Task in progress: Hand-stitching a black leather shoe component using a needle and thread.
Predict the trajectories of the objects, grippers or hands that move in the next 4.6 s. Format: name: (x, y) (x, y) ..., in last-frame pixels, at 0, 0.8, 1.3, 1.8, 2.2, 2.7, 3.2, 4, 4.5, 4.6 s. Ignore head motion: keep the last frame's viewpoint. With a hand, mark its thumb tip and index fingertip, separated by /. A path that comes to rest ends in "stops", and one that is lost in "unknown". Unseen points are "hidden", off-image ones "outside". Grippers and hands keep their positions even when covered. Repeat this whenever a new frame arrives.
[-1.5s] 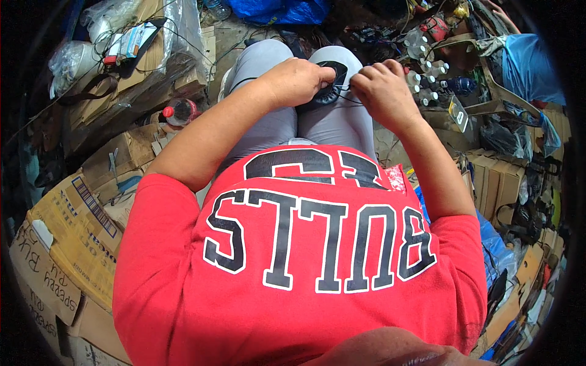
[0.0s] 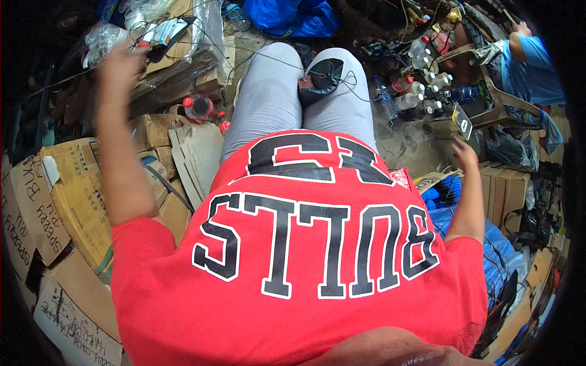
black leather shoe piece: (321, 79) (321, 79) (313, 83) (314, 87) (311, 89) (315, 86) (315, 86) (321, 82) stops
black thread: (275, 59) (261, 73) (342, 85) (340, 93) (316, 87) (288, 81) (367, 95) (357, 97) stops
left hand: (139, 50)/(137, 40) (196, 62)/(196, 63) (322, 81)/(323, 71) (321, 86)/(331, 80) (313, 86)/(327, 81) (272, 87)/(264, 81) (269, 11)/(264, 30) (345, 79)/(342, 72) (339, 76)/(345, 75) (336, 76)/(344, 75)
right hand: (452, 146)/(453, 138) (401, 94)/(392, 94) (347, 79)/(343, 74) (343, 93)/(338, 87) (344, 85)/(336, 86) (344, 98)/(347, 95) (409, 70)/(401, 93) (358, 92)/(366, 95) (360, 87)/(354, 80) (363, 88)/(357, 81)

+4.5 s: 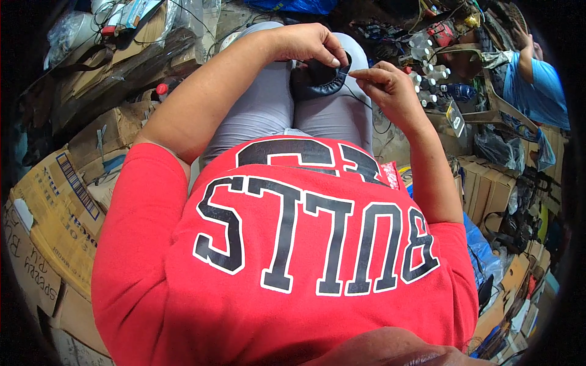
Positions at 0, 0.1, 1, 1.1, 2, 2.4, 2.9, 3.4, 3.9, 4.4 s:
black thread: (357, 96) (356, 95) (357, 96) (357, 96) (357, 98) (306, 78) (232, 60) (238, 57) (241, 56) (245, 55)
steel sewing needle: (348, 74) (347, 73) (346, 76) (347, 76) (347, 76) (343, 76) (332, 72) (336, 75) hidden hidden
steel sewing needle: hidden hidden hidden hidden hidden hidden (320, 66) (327, 72) (337, 75) (346, 79)
left hand: (336, 67)/(343, 66) (333, 68)/(341, 65) (333, 70)/(344, 70) (335, 70)/(346, 69) (335, 72)/(344, 67) (334, 69)/(343, 62) (299, 69)/(309, 63) (309, 76)/(321, 68) (322, 74)/(333, 70) (325, 76)/(330, 69)
right hand: (360, 83)/(354, 75) (363, 84)/(356, 75) (360, 87)/(350, 77) (359, 85)/(351, 76) (357, 83)/(350, 77) (346, 86)/(343, 79) (355, 93)/(344, 76) (362, 83)/(346, 75) (358, 86)/(345, 75) (347, 82)/(342, 69)

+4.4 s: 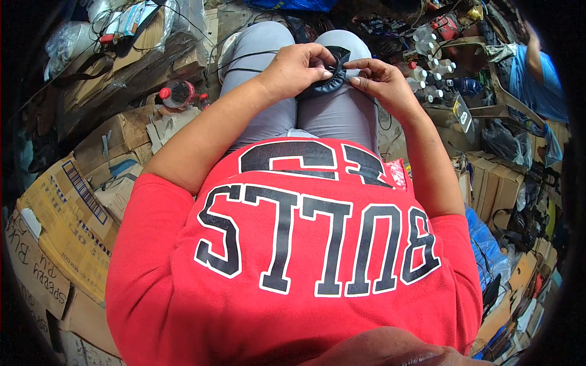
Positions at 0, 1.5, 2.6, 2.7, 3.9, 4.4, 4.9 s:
black thread: (245, 57) (246, 52) (244, 46) (244, 44) (278, 45) (339, 73) (266, 59)
left hand: (328, 75)/(332, 68) (319, 70)/(322, 67) (299, 73)/(303, 70) (294, 72)/(298, 69) (81, 42)/(77, 36) (288, 71)/(306, 49) (204, 57)/(204, 66)
right hand: (351, 80)/(344, 67) (360, 74)/(356, 72) (339, 63)/(350, 62) (339, 62)/(349, 60) (463, 138)/(462, 132) (376, 100)/(370, 84) (411, 92)/(410, 101)

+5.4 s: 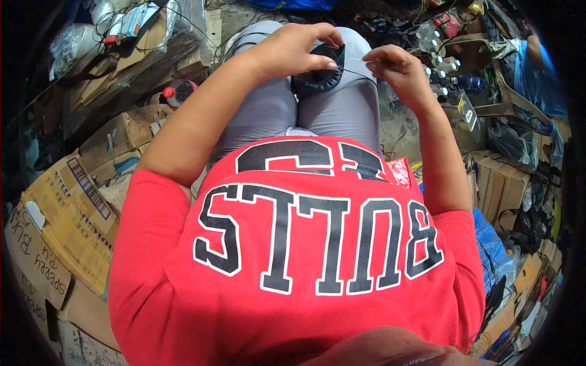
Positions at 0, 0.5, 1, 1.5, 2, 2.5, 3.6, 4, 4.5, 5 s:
black thread: (357, 75) (249, 34) (235, 35) (243, 44) (307, 33) (284, 48) (254, 39) (251, 41) (266, 132) (274, 105)
steel sewing needle: (361, 61) (348, 71) hidden hidden hidden hidden (358, 65) (354, 64) (361, 68) (368, 73)
left hand: (327, 62)/(335, 43) (338, 70)/(338, 66) (334, 71)/(343, 68) (316, 69)/(320, 47) outside/(278, 22) (244, 5)/(236, 28) outside/(384, 250) outside/(379, 330) (350, 140)/(386, 85) (345, 58)/(345, 48)
right hand: (374, 67)/(368, 57) (359, 77)/(354, 69) (367, 78)/(353, 76) (365, 69)/(357, 70) (409, 42)/(398, 50) (423, 63)/(417, 85) (360, 60)/(371, 71) (363, 60)/(376, 72) (356, 70)/(363, 77) (385, 81)/(382, 74)

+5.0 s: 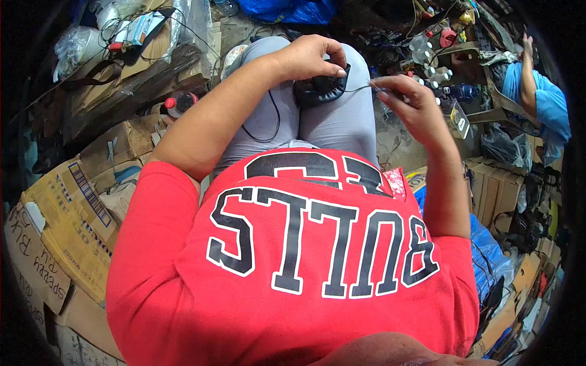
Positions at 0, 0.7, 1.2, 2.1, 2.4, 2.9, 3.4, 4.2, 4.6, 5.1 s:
black thread: (275, 119) (273, 117) (276, 117) (278, 113) (279, 114) (250, 61) (251, 61) (279, 119) (280, 119) (284, 118)
steel sewing needle: (363, 87) (347, 89) (347, 82) (351, 84) (338, 79) (333, 82) hidden hidden hidden hidden
left hand: (341, 72)/(341, 63) (335, 74)/(346, 74) (343, 74)/(351, 74) (338, 80)/(350, 77) (335, 70)/(347, 63) (301, 82)/(318, 74) (313, 77)/(328, 72) (322, 83)/(332, 80) (323, 84)/(330, 79) (334, 82)/(332, 77)
right hand: (380, 94)/(377, 88) (359, 94)/(357, 88) (357, 91)/(356, 82) (360, 92)/(353, 85) (352, 89)/(348, 81) (351, 106)/(344, 86) (359, 96)/(348, 84) (355, 94)/(346, 85) (352, 94)/(344, 82) (342, 87)/(345, 86)

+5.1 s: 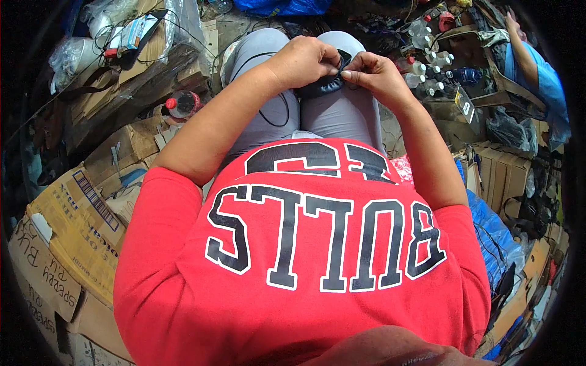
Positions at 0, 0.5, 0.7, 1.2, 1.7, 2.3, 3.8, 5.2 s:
black leather shoe piece: (325, 78) (323, 72) (322, 72) (322, 70) (322, 69) (325, 74) (328, 74) (314, 70)
black thread: (286, 110) (286, 110) (285, 110) (286, 106) (286, 103) (287, 106) (290, 107) (245, 39)
left hand: (334, 70)/(331, 66) (308, 65)/(300, 64) (307, 54)/(298, 51) (302, 55)/(292, 55) (325, 40)/(321, 37) (329, 73)/(332, 64) (328, 69)/(327, 66) unknown
right hand: (342, 75)/(344, 73) (345, 75)/(348, 74) (346, 74)/(347, 74) (351, 76)/(344, 69) (351, 78)/(345, 68) (346, 75)/(343, 67) (358, 71)/(355, 69) (480, 141)/(484, 136)

